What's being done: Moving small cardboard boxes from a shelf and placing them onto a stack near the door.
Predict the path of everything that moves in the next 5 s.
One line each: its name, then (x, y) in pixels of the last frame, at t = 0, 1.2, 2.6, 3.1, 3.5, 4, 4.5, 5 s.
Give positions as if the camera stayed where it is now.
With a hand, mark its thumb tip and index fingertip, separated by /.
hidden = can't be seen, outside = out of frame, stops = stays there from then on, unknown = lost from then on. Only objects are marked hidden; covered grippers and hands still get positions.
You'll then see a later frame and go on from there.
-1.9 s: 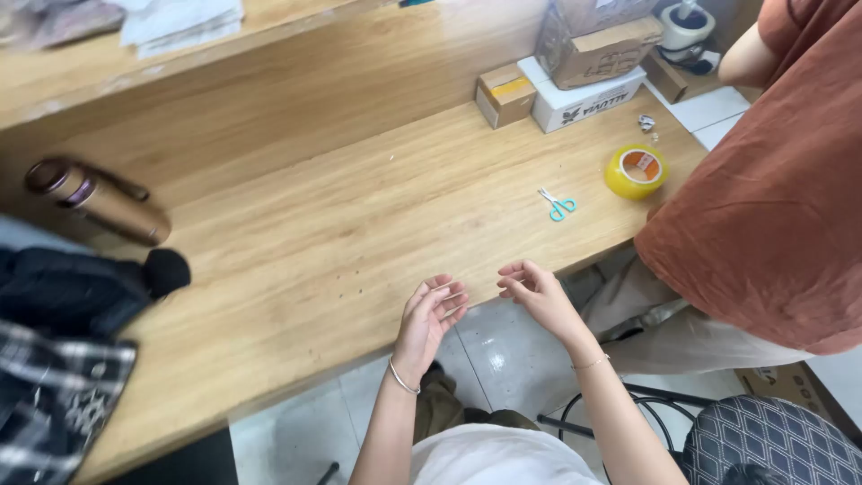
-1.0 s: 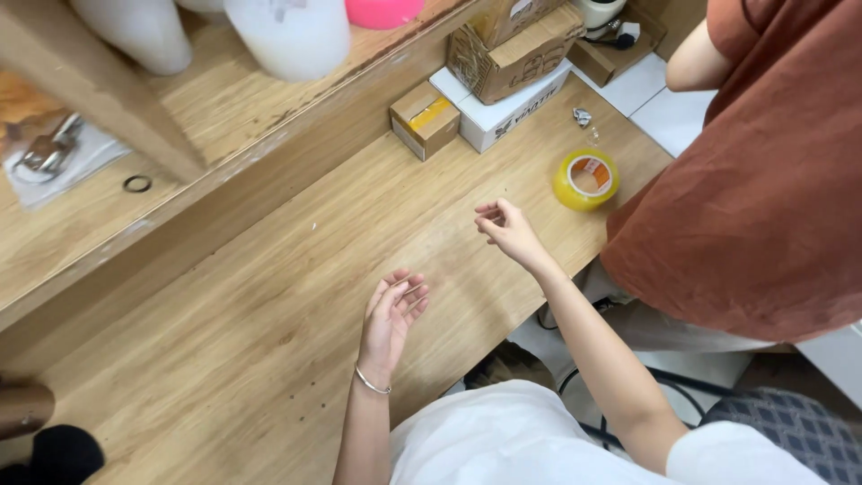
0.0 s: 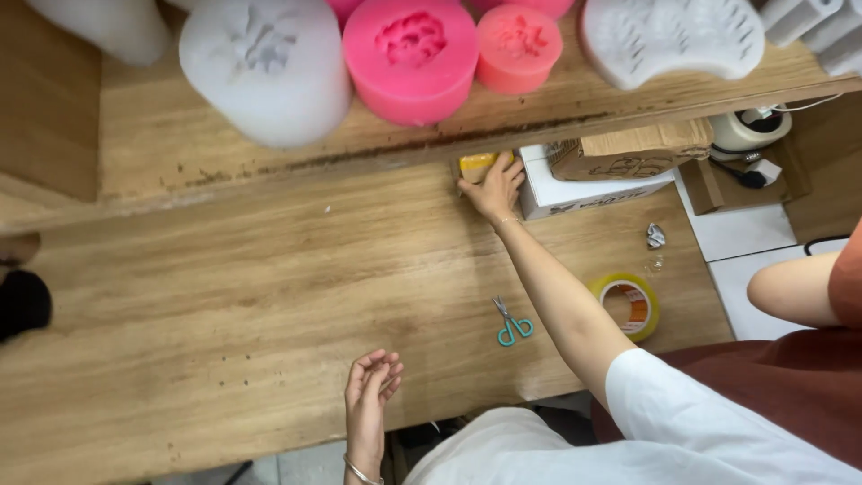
small cardboard box with yellow tape: (482, 172) outside outside outside outside outside outside outside
left hand: (379, 367)/(383, 354) outside outside outside outside outside outside outside
right hand: (458, 184)/(507, 149) outside outside outside outside outside outside outside

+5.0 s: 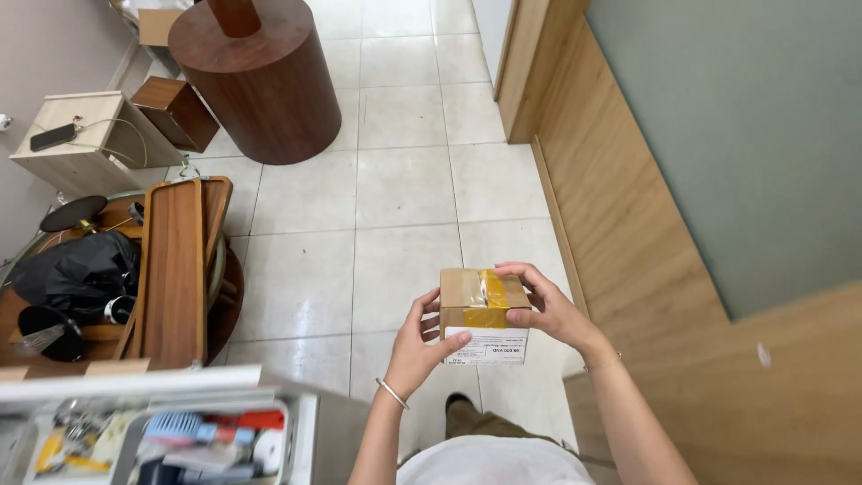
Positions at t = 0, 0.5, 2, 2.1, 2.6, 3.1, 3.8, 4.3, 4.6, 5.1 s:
small cardboard box with yellow tape: (483, 314) (463, 135) outside outside outside outside outside outside outside outside
left hand: (468, 337)/(438, 290) (451, 146)/(432, 132) outside outside outside outside outside outside outside outside
right hand: (506, 316)/(499, 274) (476, 125)/(473, 112) outside outside outside outside outside outside outside outside

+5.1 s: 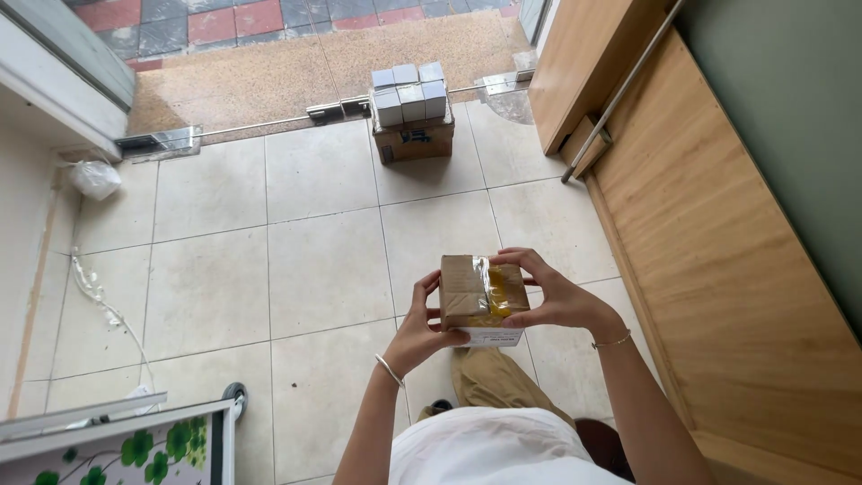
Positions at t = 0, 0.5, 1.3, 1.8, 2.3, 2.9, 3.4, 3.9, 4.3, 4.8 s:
small cardboard box with yellow tape: (482, 296) (455, 111) (395, 7) (395, 50) (395, 70) (395, 65) (395, 65) (395, 65) hidden hidden
left hand: (469, 341)/(443, 272) (451, 154)/(421, 102) (381, 40)/(371, 27) (389, 81)/(384, 81) (394, 106)/(391, 110) (398, 108)/(394, 113) (380, 88)/(373, 95) (368, 131)/(360, 141) (423, 226)/(418, 239) (479, 381)/(481, 414)
right hand: (505, 329)/(490, 264) (477, 133)/(456, 80) (409, 25)/outside (405, 64)/(402, 38) (407, 84)/(400, 58) (410, 67)/(404, 47) (367, 47)/(362, 50) (332, 90)/(326, 94) (387, 207)/(385, 215) (399, 387)/(401, 399)

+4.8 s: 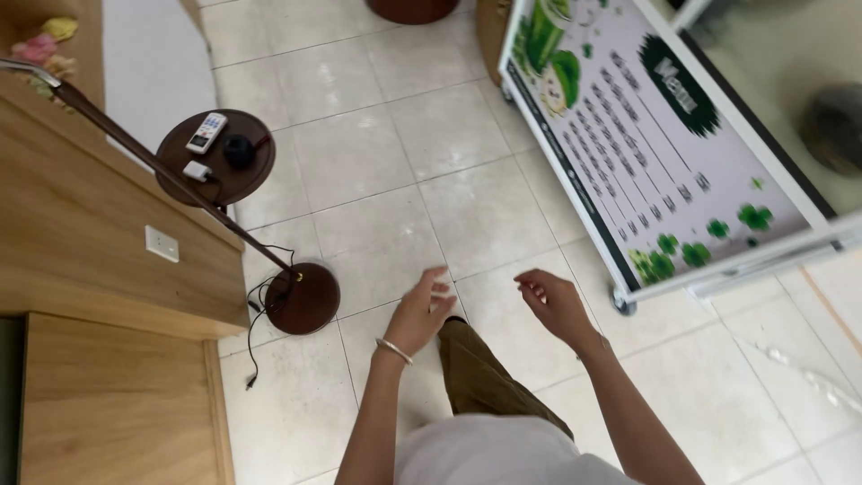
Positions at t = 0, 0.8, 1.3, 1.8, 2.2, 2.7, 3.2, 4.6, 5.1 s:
left hand: (453, 298)/(446, 273) (358, 50)/(358, 49) outside outside outside outside outside outside outside
right hand: (521, 286)/(516, 277) (406, 25)/(402, 22) outside outside outside outside outside outside outside

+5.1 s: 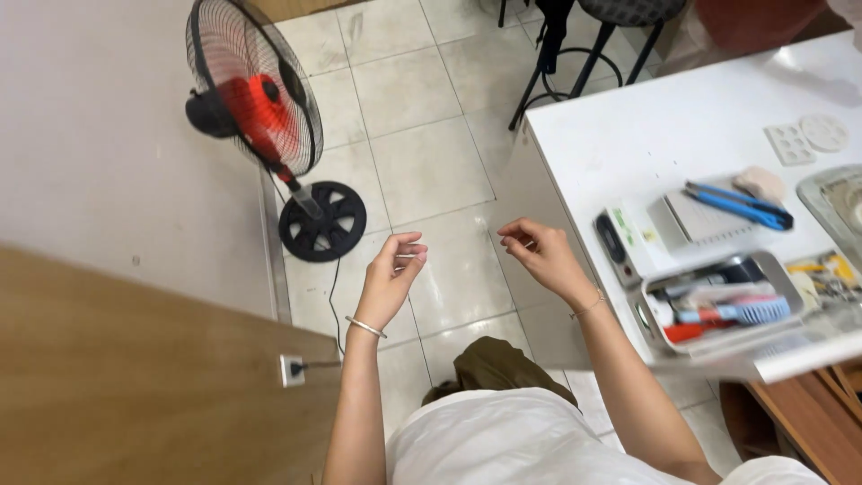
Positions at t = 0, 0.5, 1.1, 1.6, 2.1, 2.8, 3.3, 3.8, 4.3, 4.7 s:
left hand: (422, 257)/(420, 237) (396, 59)/(396, 51) outside outside outside outside outside outside outside outside
right hand: (508, 239)/(500, 233) (471, 46)/(465, 46) outside outside outside outside outside outside outside outside

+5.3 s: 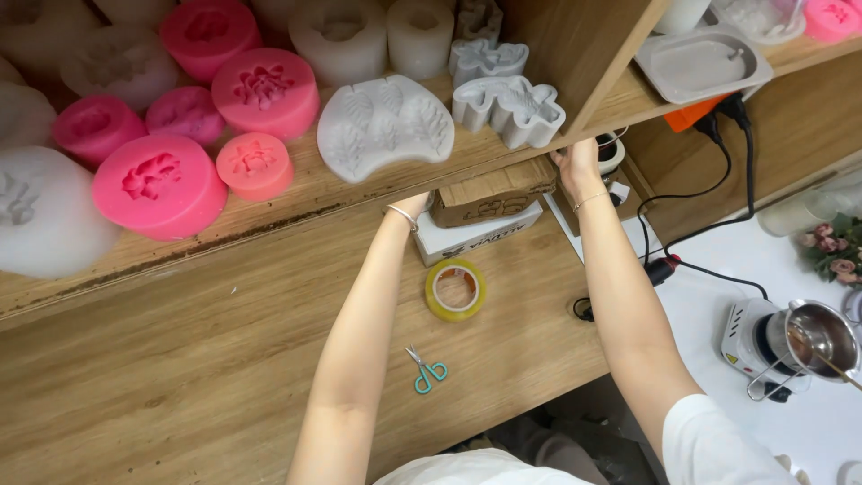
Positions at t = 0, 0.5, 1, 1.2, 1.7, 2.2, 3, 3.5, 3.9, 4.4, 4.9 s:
larger cardboard box with clear tape: hidden hidden (468, 208) (412, 256) (197, 476) outside outside outside hidden hidden outside
left hand: (430, 170)/(421, 167) (405, 160)/(415, 152) (374, 206)/(379, 185) (324, 279)/(320, 247) outside outside outside outside unknown
right hand: (578, 115)/(567, 110) (554, 112)/(541, 101) (543, 149)/(511, 148) (482, 206)/(450, 195) (233, 389)/(209, 378) outside unknown

